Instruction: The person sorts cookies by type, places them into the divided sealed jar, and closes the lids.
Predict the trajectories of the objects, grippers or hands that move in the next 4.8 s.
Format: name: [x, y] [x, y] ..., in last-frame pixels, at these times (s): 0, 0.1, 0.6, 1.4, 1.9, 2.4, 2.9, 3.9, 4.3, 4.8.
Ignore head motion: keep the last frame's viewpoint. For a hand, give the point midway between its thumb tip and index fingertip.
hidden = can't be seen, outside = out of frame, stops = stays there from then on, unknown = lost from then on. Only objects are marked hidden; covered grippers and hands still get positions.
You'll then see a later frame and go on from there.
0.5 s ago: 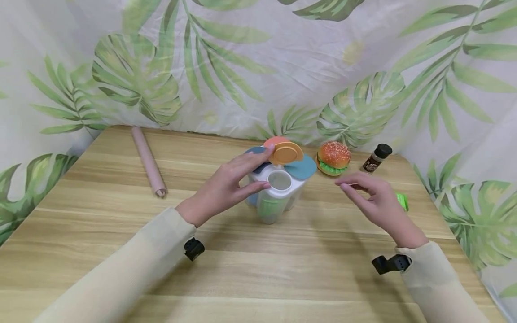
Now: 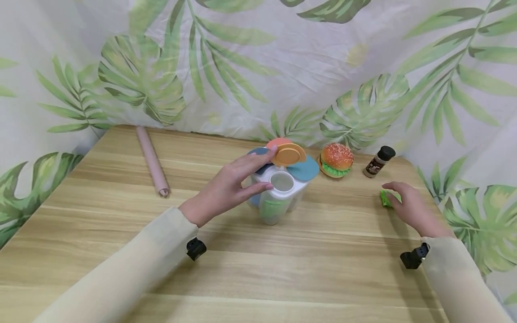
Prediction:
green cookie packet: [389, 198] [389, 199] [390, 198] [400, 212] [390, 211] [362, 186] [326, 170] [284, 172] [283, 174] [279, 180]
right hand: [372, 190] [373, 192] [378, 195] [381, 201] [373, 198] [352, 176] [324, 159] [286, 167] [283, 170] [277, 184]

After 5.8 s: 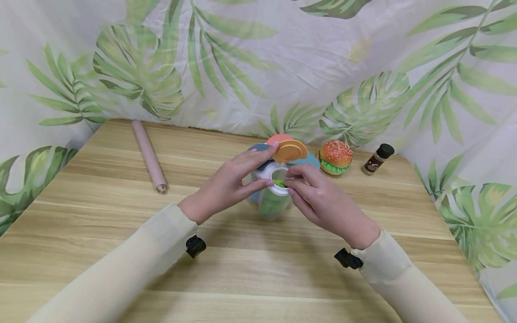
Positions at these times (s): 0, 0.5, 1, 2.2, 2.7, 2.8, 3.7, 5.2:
yellow flip lid of the divided jar: [290, 152] [290, 152] [289, 152] [287, 165] [282, 179] stops
left hand: [265, 166] [265, 167] [265, 168] [269, 164] [265, 175] [265, 176] [264, 179] [250, 139]
right hand: [277, 190] [305, 161] [292, 151] [286, 167] [282, 183] [281, 185] [281, 188] [299, 183]

